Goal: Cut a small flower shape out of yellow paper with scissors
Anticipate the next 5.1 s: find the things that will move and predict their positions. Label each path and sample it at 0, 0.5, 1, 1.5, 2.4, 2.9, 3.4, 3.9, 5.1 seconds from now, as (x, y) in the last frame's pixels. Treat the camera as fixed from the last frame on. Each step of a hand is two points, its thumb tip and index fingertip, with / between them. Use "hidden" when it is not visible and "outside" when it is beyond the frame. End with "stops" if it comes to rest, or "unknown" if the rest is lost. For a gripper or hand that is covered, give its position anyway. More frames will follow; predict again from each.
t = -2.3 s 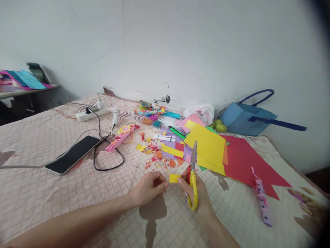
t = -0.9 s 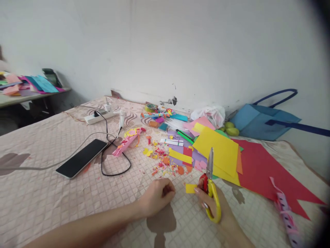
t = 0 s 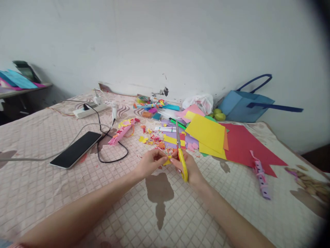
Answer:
scissors with yellow and red handles: (180, 152) (185, 153) (175, 167) (172, 169) (192, 154) (190, 155) (186, 158) (178, 168) (176, 168)
small yellow paper piece: (168, 160) (167, 158) (158, 144) (158, 145) (171, 163) (171, 165) (168, 158) (158, 144) (160, 145)
left hand: (170, 158)/(166, 161) (170, 157)/(165, 160) (158, 144)/(157, 148) (157, 143)/(158, 148) (173, 161)/(169, 164) (173, 162)/(167, 166) (170, 156)/(164, 161) (160, 142)/(155, 146) (161, 144)/(156, 147)
right hand: (169, 160)/(174, 158) (176, 156)/(178, 159) (170, 166)/(168, 174) (165, 171)/(168, 177) (176, 158)/(180, 159) (175, 159)/(178, 160) (172, 162)/(175, 163) (170, 169)/(174, 177) (166, 172)/(176, 178)

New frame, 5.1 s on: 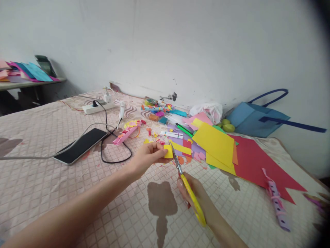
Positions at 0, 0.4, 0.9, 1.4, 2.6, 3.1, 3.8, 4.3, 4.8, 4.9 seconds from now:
scissors with yellow and red handles: (184, 179) (184, 179) (184, 179) (184, 179) (184, 179) (187, 177) (193, 170) (200, 168) (195, 170) (198, 170)
small yellow paper piece: (168, 152) (168, 152) (168, 151) (168, 151) (165, 149) (166, 150) (174, 182) (174, 165) (176, 168) (177, 174)
left hand: (170, 150)/(164, 153) (170, 150)/(164, 154) (171, 150)/(163, 153) (171, 150)/(164, 153) (167, 146)/(162, 148) (167, 147)/(163, 150) (178, 178)/(174, 181) (178, 167)/(172, 168) (179, 170)/(172, 171) (180, 170)/(176, 173)
right hand: (173, 182)/(183, 190) (174, 182)/(182, 189) (173, 182)/(181, 188) (173, 182)/(181, 189) (174, 183)/(181, 190) (176, 178)/(183, 187) (179, 178)/(184, 176) (186, 170)/(187, 175) (181, 174)/(185, 174) (182, 173)/(186, 173)

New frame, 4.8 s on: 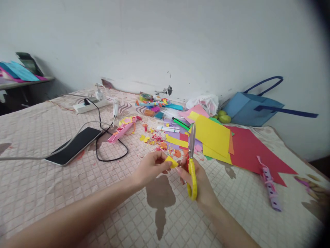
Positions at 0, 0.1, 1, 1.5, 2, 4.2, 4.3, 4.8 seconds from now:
scissors with yellow and red handles: (191, 162) (194, 162) (196, 160) (182, 171) stops
small yellow paper piece: (172, 162) (174, 167) (174, 170) (163, 148) (162, 146) stops
left hand: (175, 163)/(169, 164) (176, 163)/(172, 167) (178, 168)/(172, 171) (166, 146)/(160, 149) (164, 144)/(160, 147) (164, 143)/(160, 147) stops
right hand: (177, 167)/(182, 167) (178, 166)/(183, 166) (180, 164)/(185, 166) (171, 173)/(175, 180) (169, 178)/(176, 182) (173, 172)/(180, 183) stops

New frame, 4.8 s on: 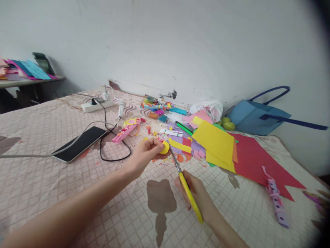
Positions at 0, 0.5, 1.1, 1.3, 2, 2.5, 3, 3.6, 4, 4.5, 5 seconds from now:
scissors with yellow and red handles: (183, 178) (182, 178) (189, 171) (194, 168) (192, 172) (183, 178) (182, 178) (182, 177) (181, 177) (182, 177) (190, 171)
small yellow paper piece: (164, 147) (164, 147) (170, 158) (175, 167) (172, 157) (168, 149) (166, 148) (166, 148) (166, 148) (166, 148) (172, 155)
left hand: (167, 146)/(162, 148) (167, 144)/(162, 147) (173, 155)/(168, 157) (178, 165)/(173, 168) (175, 156)/(169, 160) (168, 148)/(164, 152) (167, 147)/(163, 150) (167, 147)/(163, 150) (167, 147)/(162, 151) (167, 147)/(163, 151) (173, 154)/(170, 157)
right hand: (174, 178)/(181, 189) (174, 180)/(180, 188) (177, 175)/(183, 179) (178, 175)/(183, 173) (186, 169)/(183, 180) (175, 179)/(177, 190) (173, 179)/(179, 189) (174, 179)/(180, 188) (172, 181)/(182, 189) (173, 180)/(182, 190) (187, 168)/(180, 181)

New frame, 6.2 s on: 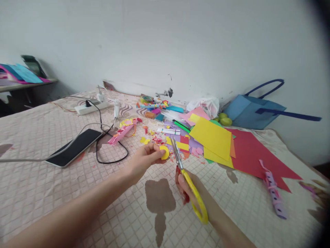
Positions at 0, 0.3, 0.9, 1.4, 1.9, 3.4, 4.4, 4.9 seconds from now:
scissors with yellow and red handles: (184, 174) (182, 177) (181, 177) (181, 176) (181, 176) (190, 168) (192, 165) (193, 165)
small yellow paper piece: (164, 152) (161, 149) (161, 149) (161, 150) (161, 149) (169, 166) (173, 177) (173, 176)
left hand: (166, 151)/(161, 155) (164, 148)/(157, 151) (164, 148)/(158, 151) (165, 148)/(157, 151) (165, 148)/(157, 150) (173, 164)/(168, 166) (179, 177)/(174, 180) (177, 177)/(171, 179)
right hand: (176, 175)/(179, 187) (172, 180)/(180, 188) (172, 182)/(182, 188) (171, 182)/(181, 188) (171, 182)/(180, 187) (180, 169)/(182, 177) (177, 173)/(182, 172) (177, 172)/(182, 171)

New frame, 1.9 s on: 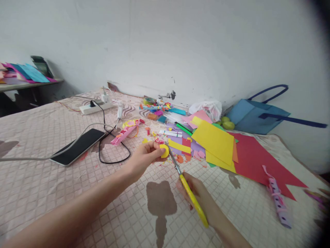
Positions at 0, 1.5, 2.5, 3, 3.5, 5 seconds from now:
scissors with yellow and red handles: (183, 179) (192, 171) (195, 168) (196, 168) (197, 167) (184, 178)
small yellow paper piece: (164, 151) (171, 168) (176, 179) (175, 179) (175, 169) (165, 150)
left hand: (168, 150)/(160, 152) (176, 167)/(170, 169) (181, 180)/(176, 183) (179, 180)/(173, 182) (178, 170)/(173, 172) (168, 150)/(166, 152)
right hand: (173, 185)/(182, 190) (182, 172)/(185, 180) (179, 176)/(184, 175) (180, 175)/(184, 174) (183, 171)/(186, 175) (173, 184)/(182, 189)

